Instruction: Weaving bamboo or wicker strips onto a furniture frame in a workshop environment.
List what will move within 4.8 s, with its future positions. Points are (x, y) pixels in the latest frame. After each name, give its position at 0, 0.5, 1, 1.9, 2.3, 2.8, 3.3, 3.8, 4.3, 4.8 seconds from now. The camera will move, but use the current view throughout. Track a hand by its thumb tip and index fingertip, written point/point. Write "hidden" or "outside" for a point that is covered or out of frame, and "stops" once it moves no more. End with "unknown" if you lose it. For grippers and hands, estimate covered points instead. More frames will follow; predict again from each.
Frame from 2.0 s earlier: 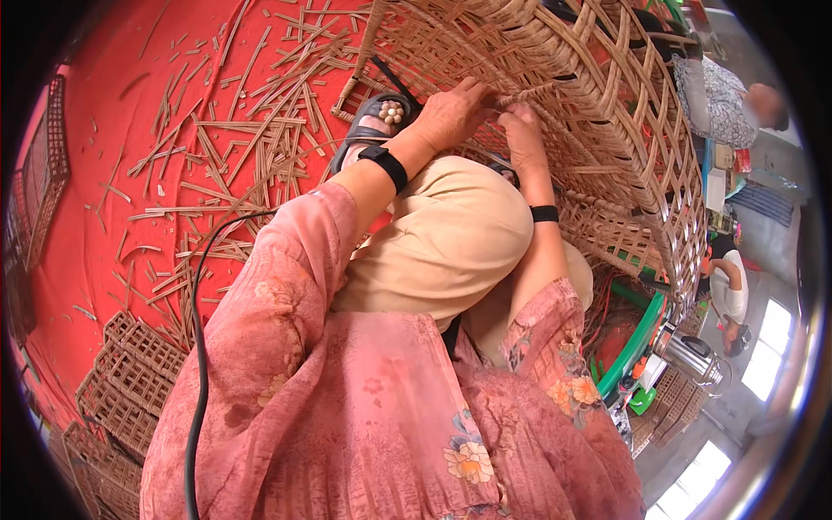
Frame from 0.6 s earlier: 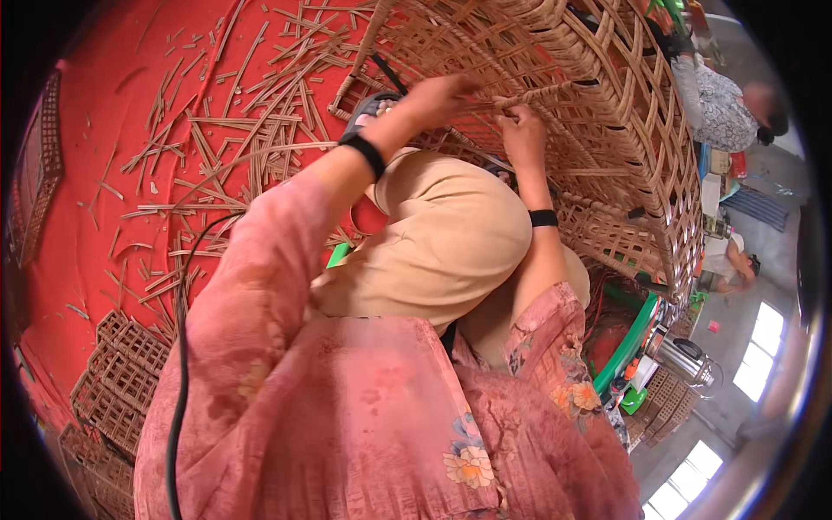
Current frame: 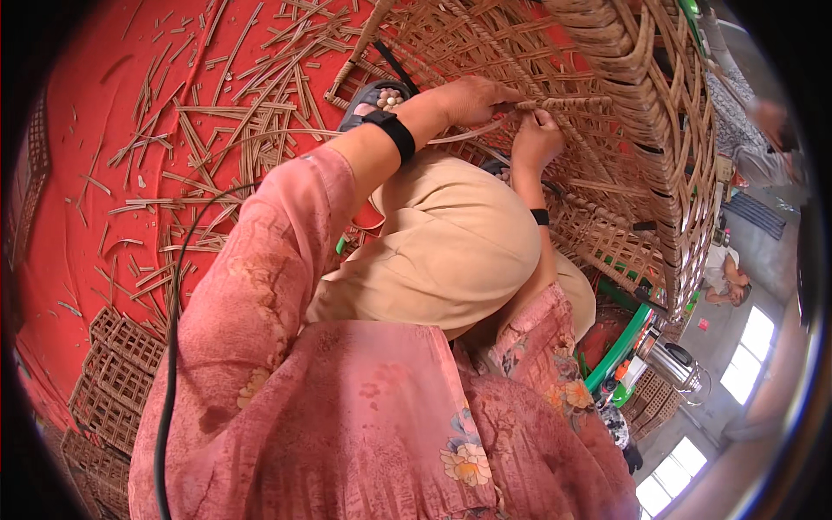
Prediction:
long flat wicker strip: (299, 131) (436, 135) (302, 132) (338, 151) (407, 145) (324, 111) (512, 117) (448, 120) (388, 136) (332, 114)
left hand: (504, 107)/(520, 99) (494, 107)/(519, 100) (493, 104)/(504, 90) (194, 210)/(183, 211) (450, 100)/(458, 89) (500, 112)/(508, 103) (496, 110)/(513, 99) (412, 140)/(424, 138) (295, 101)/(296, 85) (494, 121)/(512, 108)
right hand: (528, 108)/(524, 110) (506, 111)/(510, 95) (501, 117)/(502, 98) (505, 111)/(506, 107) (510, 124)/(511, 104) (523, 114)/(521, 115) (507, 111)/(503, 116) (489, 109)/(497, 113) (501, 113)/(505, 111) (512, 118)/(508, 113)

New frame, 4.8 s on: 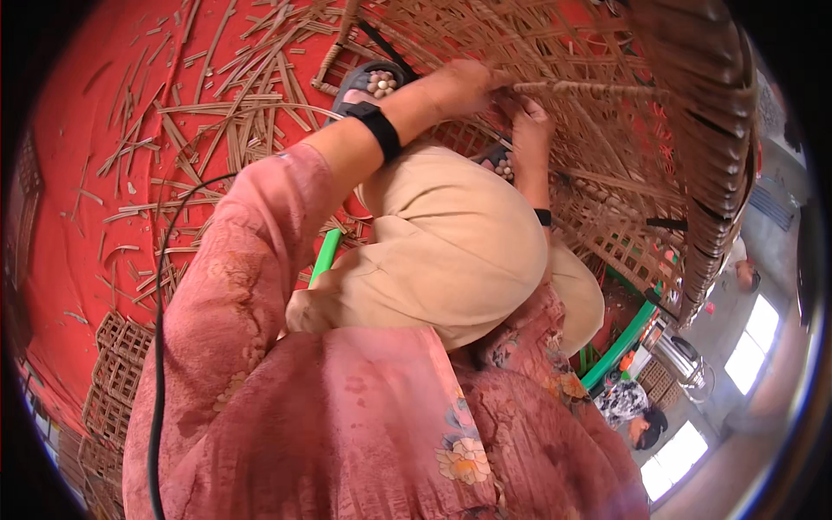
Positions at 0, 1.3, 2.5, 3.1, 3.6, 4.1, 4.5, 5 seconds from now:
long flat wicker strip: (306, 108) (408, 127) (493, 93) (441, 98) (434, 132) (283, 142) (433, 131) (235, 160)
left hand: (485, 101)/(506, 85) (154, 223)/(146, 231) (469, 90)/(484, 80) (421, 114)/(421, 105) (238, 127)/(236, 120) (476, 95)/(490, 82) (466, 92)/(492, 81) (446, 101)/(446, 92)
right hand: (506, 96)/(501, 91) (484, 91)/(482, 82) (477, 91)/(475, 80) (464, 81)/(466, 80) (478, 90)/(477, 86) (499, 102)/(500, 96) (486, 85)/(478, 89) (472, 86)/(472, 84)

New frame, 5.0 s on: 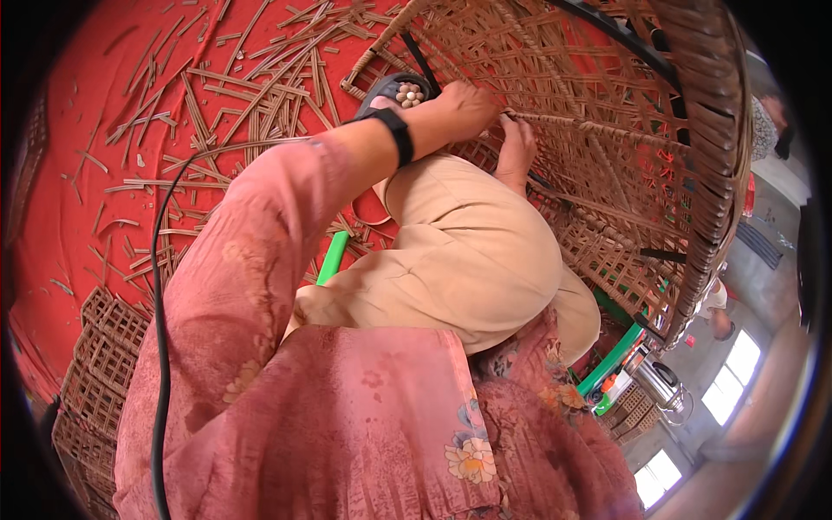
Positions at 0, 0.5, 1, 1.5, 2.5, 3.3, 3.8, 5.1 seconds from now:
long flat wicker strip: (266, 142) (373, 145) (309, 108) (318, 106) (463, 137) (311, 110) (444, 102) (410, 103)
left hand: (481, 124)/(481, 115) (232, 156)/(213, 160) (490, 116)/(508, 103) (500, 120)/(523, 113) (497, 123)/(507, 117) (463, 112)/(462, 106) (408, 109)/(402, 104) (342, 101)/(336, 93)

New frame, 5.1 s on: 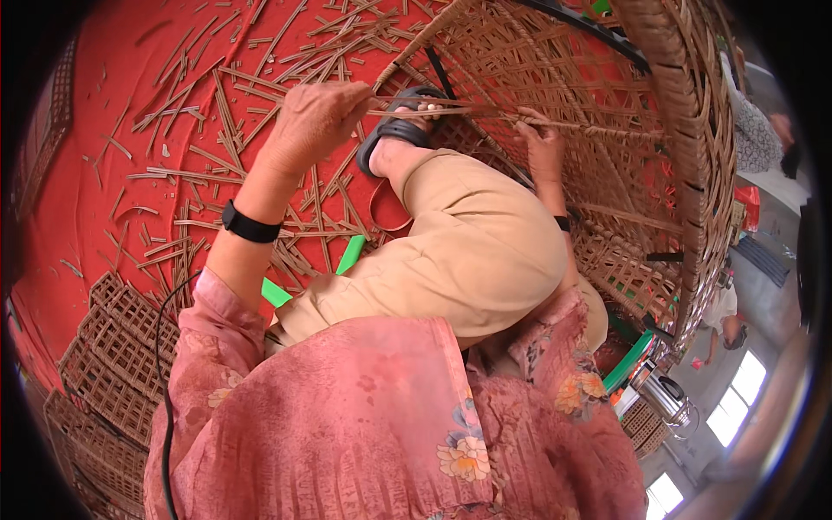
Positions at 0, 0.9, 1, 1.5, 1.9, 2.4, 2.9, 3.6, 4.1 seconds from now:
woven wicker furniture frame: (601, 143) (601, 143) (601, 143) (601, 143) (583, 122) (655, 208) (662, 266) (670, 252) (701, 293)
long flat wicker strip: (429, 112) (427, 147) (426, 145) (504, 121) (509, 129) (530, 139) (563, 213) (524, 178) (525, 174)
left hand: (370, 104)/(364, 97) (337, 196)/(349, 183) (336, 192)/(346, 181) (392, 57)/(391, 24) outside (598, 6)/(597, 2) (763, 242)/(762, 214) (772, 239)/(767, 206) (792, 241)/(789, 218)
right hand: (521, 121)/(520, 110) (506, 122)/(511, 124) (501, 122)/(509, 122) (503, 130)/(510, 123) (506, 131)/(504, 127) (535, 144)/(528, 139) (549, 221)/(532, 219) (509, 189)/(489, 185) (515, 186)/(503, 190)

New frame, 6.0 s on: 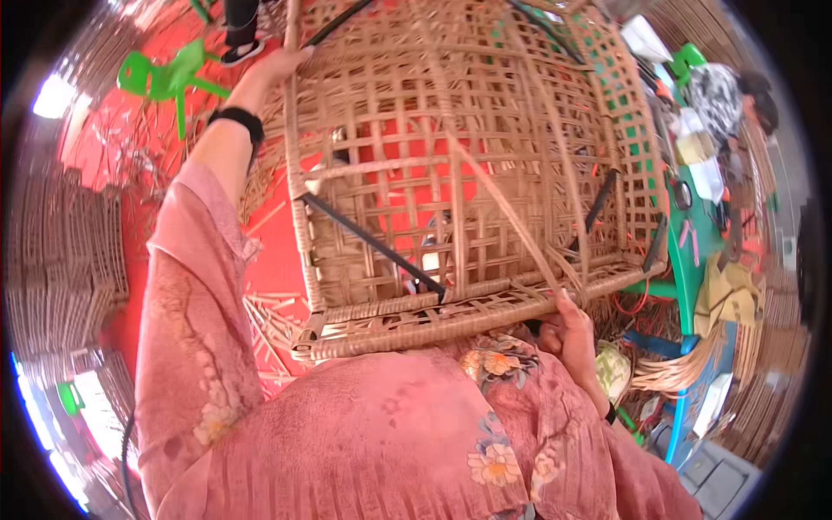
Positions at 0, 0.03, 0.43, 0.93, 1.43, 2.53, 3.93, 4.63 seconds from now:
woven wicker furniture frame: (468, 169) (450, 170) (470, 158) stops
long flat wicker strip: (520, 227) (510, 225) (521, 227) (544, 226) (566, 106) (574, 163) (512, 187) (467, 335)
left hand: (303, 50)/(296, 57) (286, 57)/(274, 58) (408, 126)/(406, 132) (454, 135)/(457, 142) (458, 127)/(462, 136) (456, 131)/(457, 132) (541, 258)/(537, 235) (450, 133)/(449, 134)
right hand: (560, 293)/(555, 322) (562, 287)/(557, 319) (568, 292)/(550, 309) (600, 308)/(598, 315) (645, 115)/(649, 122) (470, 131)/(474, 130) (449, 136)/(455, 119) (457, 141)/(456, 132)

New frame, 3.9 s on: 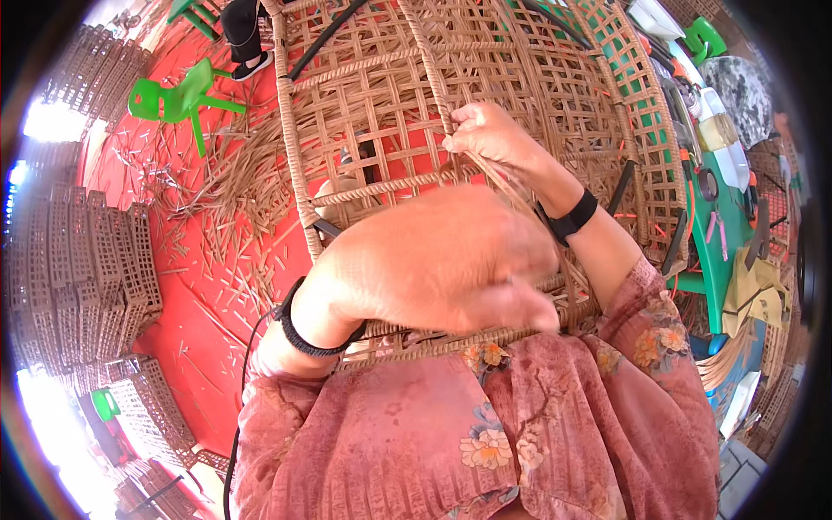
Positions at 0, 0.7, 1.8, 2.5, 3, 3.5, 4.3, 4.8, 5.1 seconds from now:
long flat wicker strip: (514, 195) (482, 345) (426, 334) (475, 312) (481, 211) (563, 304) (513, 356) (518, 362) (513, 351)
left hand: (536, 290)/(534, 260) (448, 135)/(448, 136) (448, 142)/(448, 144) (441, 138)/(445, 133) (432, 229)/(418, 230) (365, 246)/(368, 242) (454, 142)/(445, 147) (457, 141)/(441, 153) (455, 139)/(447, 147)
right hand: (446, 140)/(453, 118) (456, 142)/(456, 131) (465, 143)/(464, 133) (462, 141)/(451, 102) (432, 137)/(440, 114) (455, 152)/(446, 127) (461, 142)/(455, 115) (466, 149)/(465, 145) (464, 150)/(458, 130)

